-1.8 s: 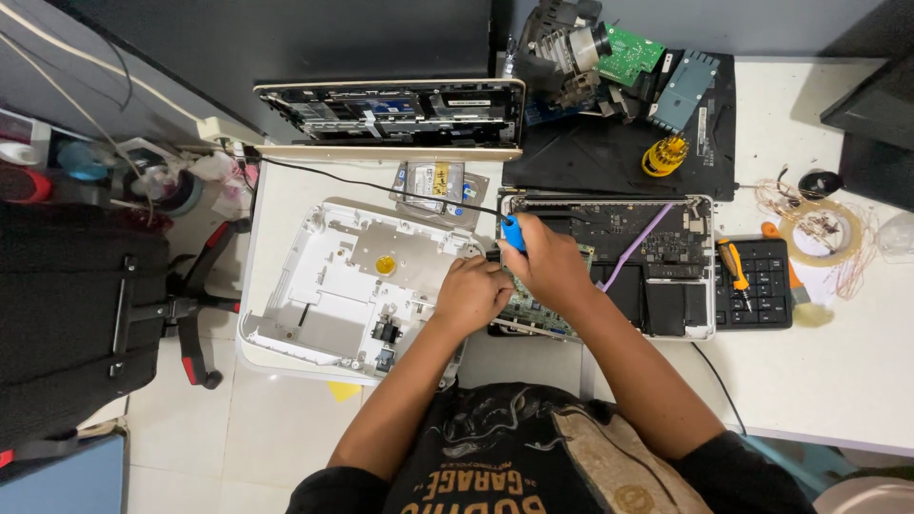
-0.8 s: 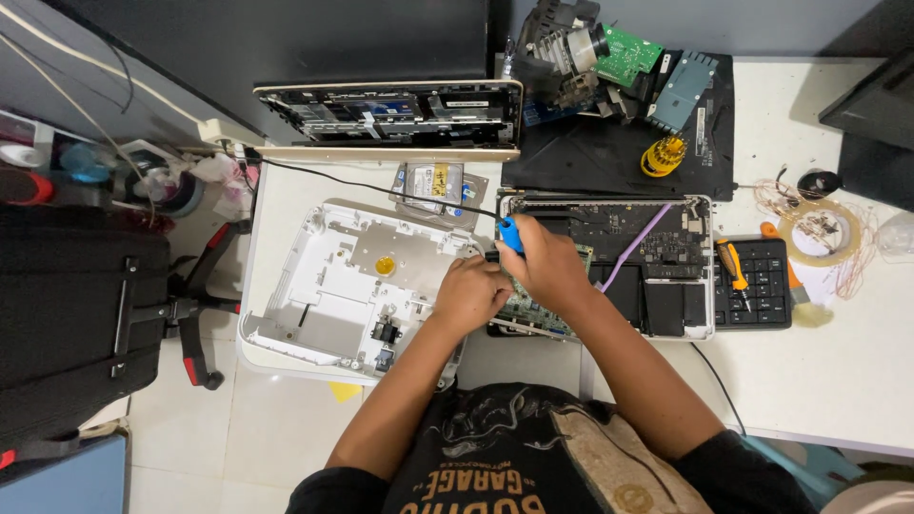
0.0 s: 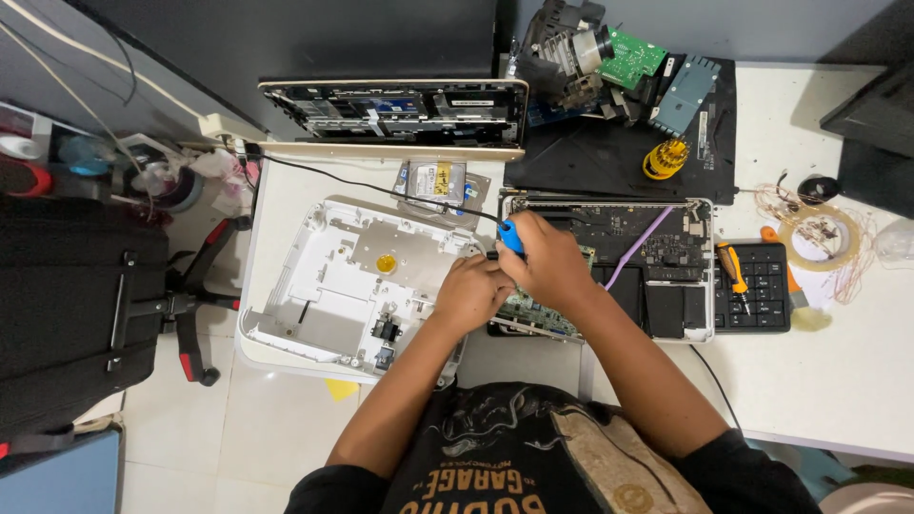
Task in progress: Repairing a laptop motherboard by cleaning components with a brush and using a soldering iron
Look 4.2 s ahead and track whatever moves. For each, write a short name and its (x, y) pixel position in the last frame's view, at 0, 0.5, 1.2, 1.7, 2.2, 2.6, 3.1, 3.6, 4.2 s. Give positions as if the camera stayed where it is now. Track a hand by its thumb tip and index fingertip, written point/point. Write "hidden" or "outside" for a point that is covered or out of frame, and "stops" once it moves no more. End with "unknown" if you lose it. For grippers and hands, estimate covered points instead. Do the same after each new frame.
blue soldering iron: (511, 241) (509, 247) (514, 236) (519, 223) (521, 220) (525, 230) (527, 234) (531, 229) (521, 227)
right hand: (501, 249)/(510, 232) (498, 254)/(506, 235) (498, 241)/(508, 222) (508, 231)/(517, 213) (509, 226)/(519, 210) (514, 220)/(521, 208) (515, 214)/(525, 203) (517, 201)/(532, 195) (501, 203)/(520, 195)

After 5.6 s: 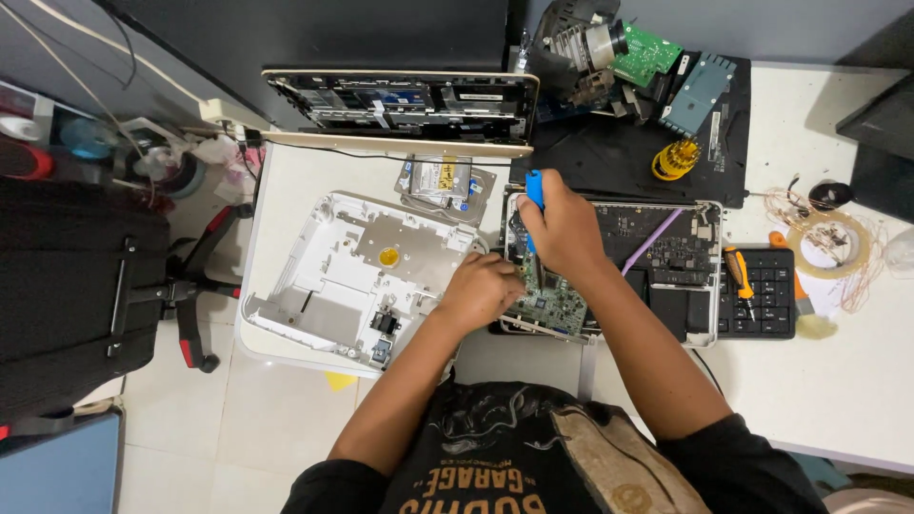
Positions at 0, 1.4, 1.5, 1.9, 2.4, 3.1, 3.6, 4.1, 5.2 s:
right hand: (521, 202)/(534, 197) (549, 184)/(548, 175) (549, 184)/(546, 177) (549, 179)/(546, 176) (551, 180)/(548, 175) (547, 187)/(551, 179) stops

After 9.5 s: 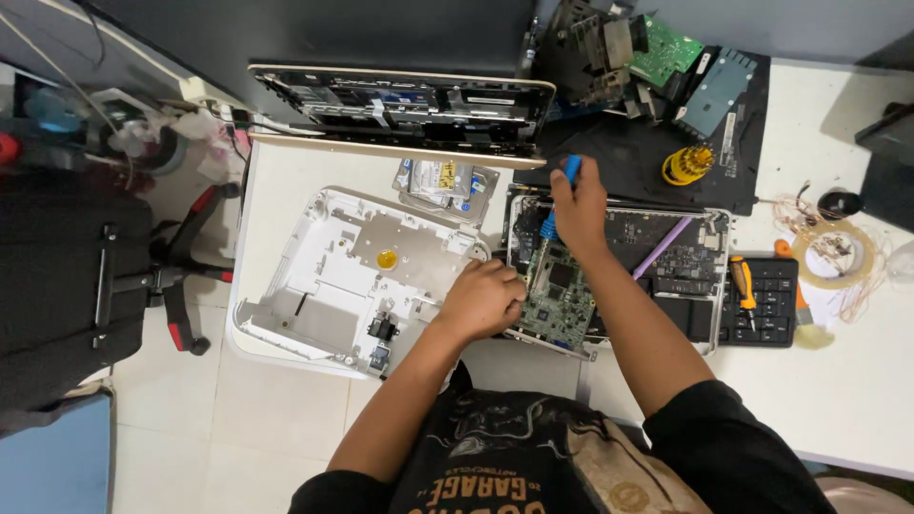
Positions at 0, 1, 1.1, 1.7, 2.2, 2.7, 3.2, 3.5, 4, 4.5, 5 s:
blue soldering iron: (550, 223) (552, 221) (551, 222) (553, 223) (551, 226) (551, 230) (545, 231) (543, 233) (543, 237) (536, 250) (539, 257)
right hand: (557, 175)/(562, 168) (560, 175)/(567, 168) (560, 174)/(567, 167) (562, 174)/(568, 165) (561, 178)/(566, 169) (559, 184)/(568, 171) (547, 192)/(560, 176) (547, 191)/(558, 177) (544, 198)/(557, 180) (526, 224)/(546, 200) (525, 247)/(545, 216)

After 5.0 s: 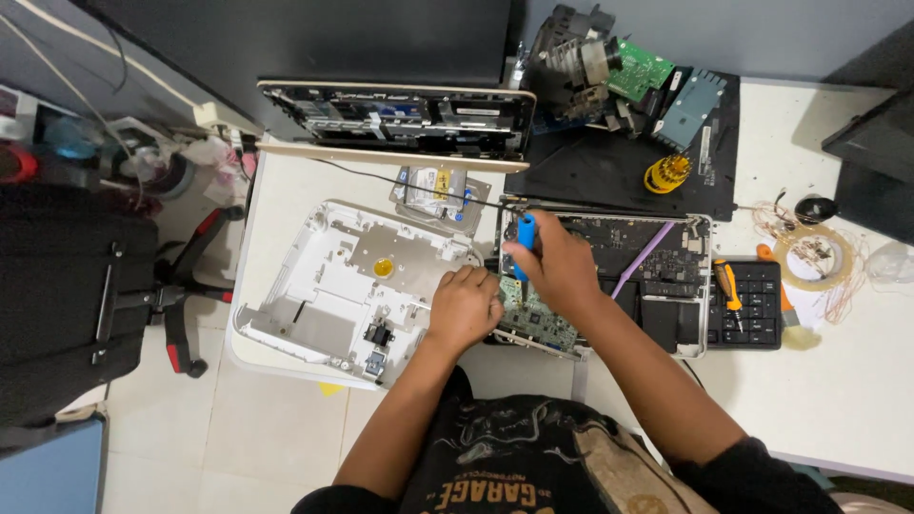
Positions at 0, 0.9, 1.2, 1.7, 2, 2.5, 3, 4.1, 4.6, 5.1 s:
right hand: (510, 249)/(528, 220) (528, 269)/(533, 250) (528, 261)/(534, 246) (519, 272)/(525, 255) (524, 260)/(529, 244) (524, 258)/(529, 238) (517, 266)/(524, 245) (513, 263)/(520, 248) (514, 258)/(519, 245) (522, 242)/(526, 228)

